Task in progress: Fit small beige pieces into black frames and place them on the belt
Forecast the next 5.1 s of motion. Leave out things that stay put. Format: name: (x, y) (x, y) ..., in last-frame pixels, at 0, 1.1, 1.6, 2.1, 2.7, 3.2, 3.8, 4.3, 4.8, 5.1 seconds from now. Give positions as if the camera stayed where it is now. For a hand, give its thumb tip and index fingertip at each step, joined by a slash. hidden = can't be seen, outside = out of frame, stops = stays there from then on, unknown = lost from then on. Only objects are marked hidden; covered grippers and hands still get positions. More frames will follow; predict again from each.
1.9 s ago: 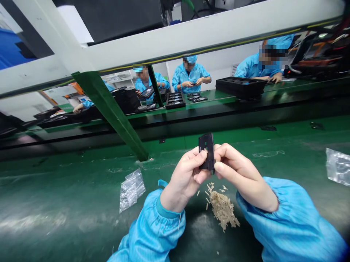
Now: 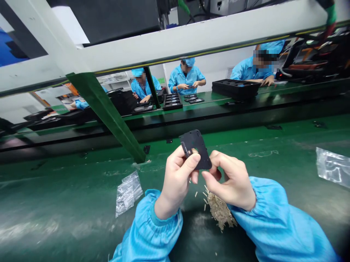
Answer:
black plastic frame: (195, 150) (217, 138) (213, 140) stops
small beige piece: hidden hidden hidden (196, 173) (198, 171) (199, 148) (198, 147) (198, 148) stops
left hand: (200, 153)/(198, 159) (187, 165)/(186, 164) (194, 175)/(196, 169) (194, 173)/(196, 172) (197, 169)/(197, 170) (198, 150)/(197, 152) (197, 149)/(197, 151) (195, 152)/(196, 153) stops
right hand: (204, 171)/(217, 180) (224, 143)/(224, 145) (213, 150)/(211, 148) (207, 152)/(205, 152) (202, 157)/(202, 159) (200, 148)/(202, 153) (200, 148)/(200, 152) (205, 148)/(206, 155) (200, 151)/(201, 155) (199, 151)/(201, 156)

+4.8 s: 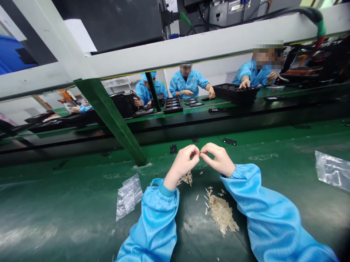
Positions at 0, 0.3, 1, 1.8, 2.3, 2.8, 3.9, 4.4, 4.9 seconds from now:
black plastic frame: (173, 149) (173, 149) (173, 149) (173, 149) (188, 147) (191, 143) (216, 143) (217, 142) (218, 141)
small beige piece: (200, 153) (199, 154) (198, 156) (199, 156) hidden hidden (214, 152) (214, 152) (213, 155)
left hand: (197, 156)/(197, 158) (196, 157)/(197, 158) (195, 157)/(195, 158) (195, 155)/(196, 157) (186, 151)/(182, 149) (191, 145)/(188, 143) (203, 158)/(200, 162) (203, 158)/(200, 165) (202, 157)/(202, 161)
right hand: (201, 154)/(202, 158) (200, 154)/(202, 159) (201, 153)/(202, 155) (203, 154)/(202, 157) (204, 154)/(202, 151) (204, 154)/(201, 151) (219, 151)/(221, 156) (217, 152)/(219, 158) (215, 153)/(218, 158)

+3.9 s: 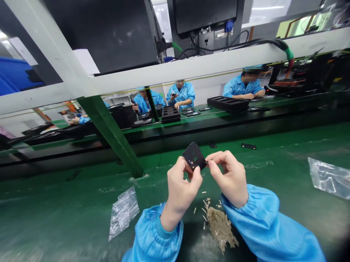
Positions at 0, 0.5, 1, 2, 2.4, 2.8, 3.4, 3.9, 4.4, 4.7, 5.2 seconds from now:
black plastic frame: (194, 157) (193, 156) (194, 155) (194, 155) (194, 155) (195, 155) (197, 155) (200, 159) stops
left hand: (196, 168)/(193, 173) (196, 168)/(193, 175) (195, 167)/(194, 172) (195, 167)/(194, 171) (195, 168)/(194, 172) (196, 168)/(193, 173) (195, 166)/(192, 171) (193, 169)/(192, 165) (193, 170)/(190, 172) (194, 172)/(191, 174) (196, 169)/(196, 169)
right hand: (210, 161)/(213, 166) (209, 162)/(211, 167) (207, 163)/(210, 168) (206, 162)/(210, 167) (206, 162)/(210, 168) (207, 162)/(211, 168) (208, 164)/(212, 169) (208, 174)/(212, 180) (207, 177)/(211, 183) (205, 178)/(210, 181) (208, 175)/(211, 185)

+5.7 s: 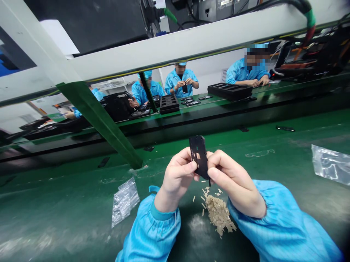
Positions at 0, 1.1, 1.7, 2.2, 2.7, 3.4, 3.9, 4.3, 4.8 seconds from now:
black plastic frame: (199, 157) (203, 157) (201, 157) (201, 158) (198, 154) (227, 138) (220, 147) (203, 148) (207, 147)
left hand: (199, 162)/(199, 161) (206, 163)/(208, 161) (207, 163)/(207, 163) (204, 164)/(204, 165) (203, 163)/(201, 161) unknown
right hand: (210, 169)/(215, 180) (220, 163)/(214, 168) (216, 167)/(209, 163) (223, 161)/(216, 177) (219, 166)/(215, 182) (213, 144)/(215, 149) (216, 151)/(217, 147) (208, 153)/(209, 147) (191, 168)/(190, 166)

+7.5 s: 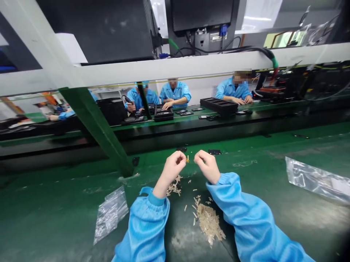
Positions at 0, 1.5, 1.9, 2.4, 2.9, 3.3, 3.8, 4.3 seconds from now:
black plastic frame: (136, 161) (136, 161) (136, 161) (151, 158) (149, 151) hidden (186, 149) (184, 152)
small beige piece: (188, 159) (188, 162) (192, 160) (193, 160) (193, 160) (193, 159) (194, 162) (193, 163)
left hand: (185, 161)/(185, 163) (188, 162)/(186, 164) (170, 158)/(172, 159) (150, 161)/(149, 161) (150, 149)/(151, 152) (184, 163)/(180, 163) (186, 169)/(186, 173) (185, 169)/(186, 173)
right hand: (195, 156)/(197, 164) (192, 163)/(189, 164) (195, 160)/(195, 162) (197, 161)/(196, 161) (190, 162)/(191, 163) (198, 157)/(200, 163) (198, 161)/(199, 167) (197, 163)/(199, 167)

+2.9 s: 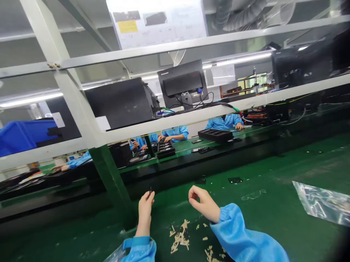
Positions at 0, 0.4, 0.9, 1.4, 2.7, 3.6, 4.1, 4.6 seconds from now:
black plastic frame: (150, 191) (155, 181) (165, 185) (165, 187) (168, 189) (170, 189) (170, 189) (173, 188)
left hand: (153, 190)/(154, 194) (181, 200)/(178, 200) (184, 206)/(184, 212) (183, 206)/(184, 211) (182, 206)/(183, 210) (182, 206)/(184, 211) (182, 207)/(185, 209) (180, 204)/(183, 204)
right hand: (191, 200)/(192, 201) (191, 192)/(193, 198) (192, 196)/(193, 202) (191, 198)/(193, 202) (189, 198)/(191, 203) (190, 199)/(193, 205) (189, 199)/(193, 204) (191, 201)/(194, 206)

